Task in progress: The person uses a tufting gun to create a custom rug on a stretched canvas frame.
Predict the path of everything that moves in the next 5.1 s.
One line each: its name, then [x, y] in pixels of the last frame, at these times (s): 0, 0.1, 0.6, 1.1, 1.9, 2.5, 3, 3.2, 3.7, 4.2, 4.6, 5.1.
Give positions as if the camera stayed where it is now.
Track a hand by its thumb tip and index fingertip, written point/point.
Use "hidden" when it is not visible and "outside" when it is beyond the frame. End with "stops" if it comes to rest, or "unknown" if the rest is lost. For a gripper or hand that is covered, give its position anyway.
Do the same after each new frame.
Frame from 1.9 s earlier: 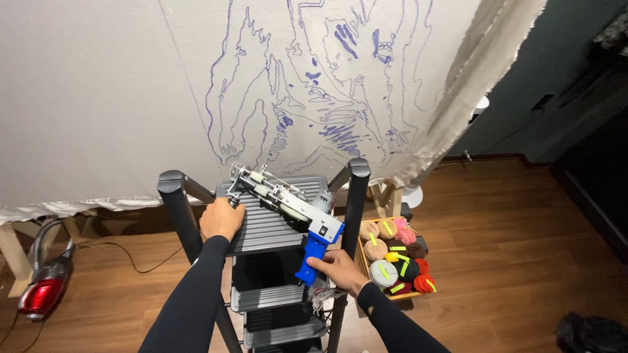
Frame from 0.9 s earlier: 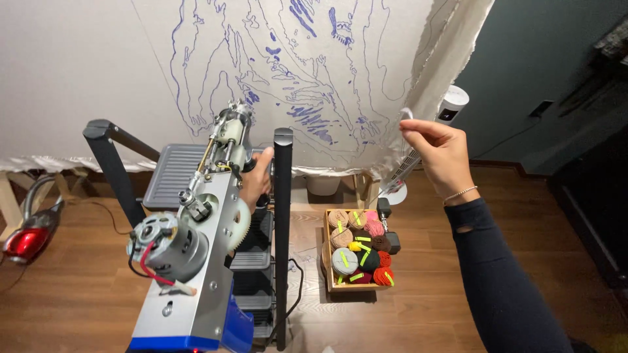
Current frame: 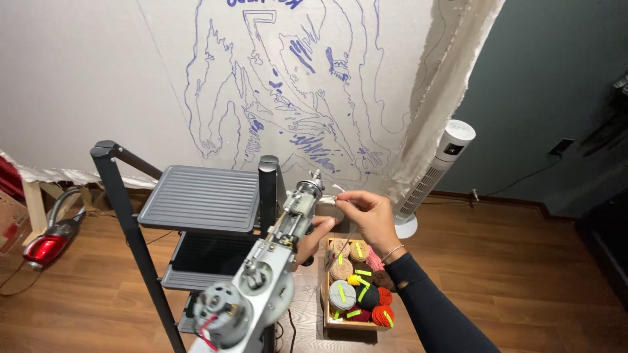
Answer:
tufting gun with blue handle: [263, 270] [269, 274] [273, 287] [271, 287] [281, 285] [287, 288] [289, 291] [289, 293] [291, 294] [288, 296] [284, 294] [289, 293]
light gray yarn strand: [338, 192] [334, 194] [330, 193] [299, 210] [290, 208] [285, 219] [301, 203] [305, 203] [300, 206] [301, 223] [296, 213] hidden
wire threader with red tassel: hidden hidden hidden hidden hidden hidden hidden hidden hidden [316, 275] [298, 199] [291, 202]
left hand: [331, 221]/[337, 222] [330, 222]/[335, 223] [301, 222]/[304, 225] [286, 219]/[290, 222] [284, 232]/[291, 222] [287, 238]/[289, 235] [292, 244]/[296, 232] [295, 243]/[299, 232] [300, 247]/[302, 235] [290, 233]/[295, 231] [292, 237]/[300, 224] [301, 249]/[300, 227]
right hand: [341, 203]/[338, 198] [338, 206]/[335, 201] [339, 204]/[335, 190] [311, 218]/[305, 213] [297, 215]/[293, 212] [285, 227]/[282, 210] [308, 185]/[303, 187] [311, 191]/[310, 186] [308, 210]/[303, 187] [306, 226]/[297, 210] [315, 206]/[314, 194] [287, 198]/[279, 191]

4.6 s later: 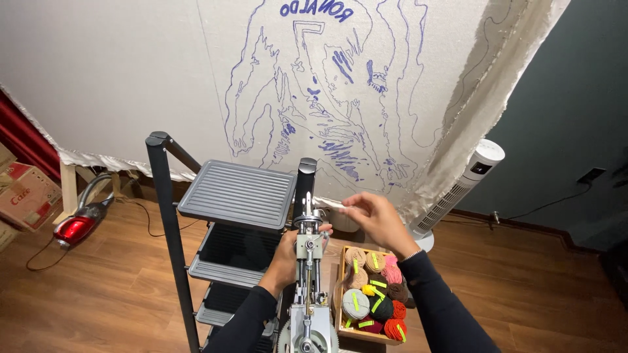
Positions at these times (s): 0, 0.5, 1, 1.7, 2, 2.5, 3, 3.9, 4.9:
light gray yarn strand: [326, 218] hidden hidden hidden hidden hidden [314, 213] [315, 227] [315, 224]
wire threader with red tassel: [329, 204] [326, 207] [324, 207] [319, 206] [318, 207] [306, 205] [278, 226] [283, 212] [286, 211]
left hand: [320, 241]/[329, 229] [329, 254]/[329, 232] [323, 252]/[320, 238] [322, 251]/[324, 237] [322, 254]/[325, 233] [318, 250]/[319, 241] [313, 248]/[314, 233] [311, 243]/[314, 223] [312, 240]/[315, 246]
right hand: [345, 213]/[345, 201] [322, 202]/[315, 194] [324, 204]/[317, 199] [319, 206]/[312, 197] [324, 204]/[315, 190] [311, 210]/[303, 201] [327, 204]/[322, 193] [325, 237]/[319, 224] [322, 242]/[323, 227]

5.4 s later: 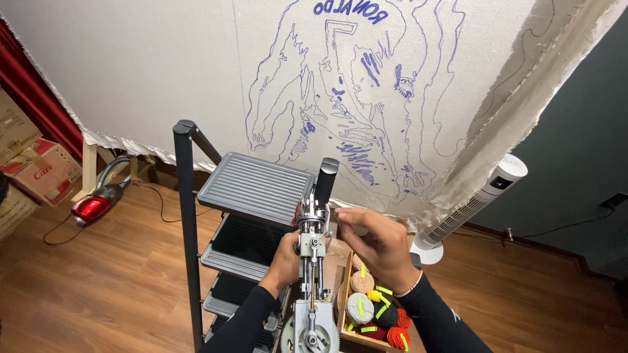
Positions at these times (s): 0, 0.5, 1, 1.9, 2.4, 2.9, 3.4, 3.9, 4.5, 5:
light gray yarn strand: [329, 216] [322, 210] [320, 210] [332, 223] [328, 222] [328, 222] [327, 219] [348, 210] [332, 219] [336, 222]
wire threader with red tassel: [297, 213] [292, 215] [297, 216] [315, 205] [320, 205] [324, 206] [331, 212] [382, 238] [374, 288] [374, 273]
right hand: [344, 228]/[343, 216] [330, 212]/[328, 204] [322, 210]/[322, 200] [319, 204]/[302, 190] [326, 203]/[313, 202] [329, 205]/[318, 201] [333, 206]/[328, 203] [375, 225]/[373, 224] [355, 249]/[348, 251] [351, 244]/[352, 241]

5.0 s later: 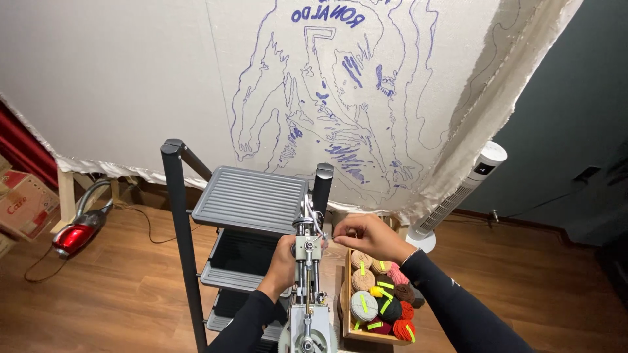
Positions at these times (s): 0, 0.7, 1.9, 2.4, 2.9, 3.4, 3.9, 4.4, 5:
tufting gun with blue handle: [308, 298] [292, 273] [379, 262] [383, 247] [337, 231] [375, 215] [424, 194] [475, 184] [452, 175]
light gray yarn strand: [321, 223] [342, 221] [390, 218] [392, 206] [345, 219] [352, 221] [361, 222] [416, 93] [356, 131]
wire threader with red tassel: [363, 270] [352, 247] [400, 265] [422, 256] [434, 140] [431, 149] [435, 138] stops
left hand: [321, 247]/[326, 247] [307, 238]/[315, 242] [395, 231]/[397, 233] [392, 221]/[396, 228] [331, 221]/[341, 220] unknown
right hand: [338, 243]/[339, 240] [386, 202]/[385, 208] [408, 223]/[404, 221] [414, 206]/[406, 203] [463, 115]/[461, 115] [452, 114]/[456, 111] [463, 229]/[445, 209] [465, 226]/[461, 227] [429, 219]/[432, 212]

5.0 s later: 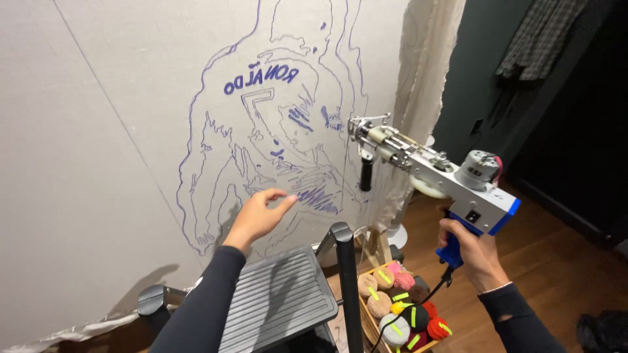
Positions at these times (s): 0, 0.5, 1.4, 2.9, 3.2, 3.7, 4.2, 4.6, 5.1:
tufting gun with blue handle: [442, 181] [402, 166] [363, 115] [363, 89] [368, 88] [382, 80] [379, 67] [382, 61] [380, 52]
light gray yarn strand: [345, 176] [334, 118] [286, 76] [288, 43] [297, 41] [316, 39] [309, 33] [311, 33] [309, 26]
left hand: [297, 200]/[289, 195] [314, 195]/[313, 194] [302, 117]/[302, 117] [298, 95]/[305, 101] [301, 97]/[309, 101] [322, 83]/[325, 91] [317, 73]/[324, 79] [317, 60]/[323, 66] [313, 44]/[321, 51]
right hand: [444, 221]/[442, 214] [409, 204]/[406, 197] [376, 139]/[368, 137] [373, 123]/[369, 121] [377, 122]/[374, 122] [394, 114]/[390, 114] [393, 100]/[390, 103] [399, 99]/[396, 99] [400, 93]/[394, 95]

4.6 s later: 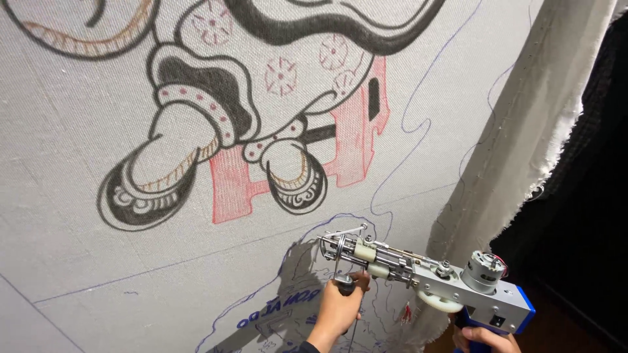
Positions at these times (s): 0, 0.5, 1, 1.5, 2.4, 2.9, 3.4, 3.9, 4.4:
tufting gun with blue handle: [440, 281] [437, 271] [431, 257] [431, 259] [434, 281] [434, 275] [442, 270] [447, 276] [454, 278]
light gray yarn strand: [348, 231] [346, 224] [336, 212] [330, 213] [333, 218] [335, 215] [341, 212] [351, 214] [361, 213]
left hand: [363, 282]/[369, 285] [361, 271]/[368, 273] [356, 265]/[361, 267] [361, 269]/[362, 271] [360, 272]/[363, 280] [363, 276]/[366, 279] [361, 278]/[371, 275] [369, 283]/[373, 285] [375, 286]/[376, 288]
right hand: [467, 331]/[455, 316] [464, 319]/[451, 305] [459, 310]/[447, 287] [459, 305]/[443, 285] [468, 337]/[459, 323] [468, 332]/[453, 319] [471, 321]/[454, 310] [477, 329]/[460, 315] [483, 337]/[466, 324]

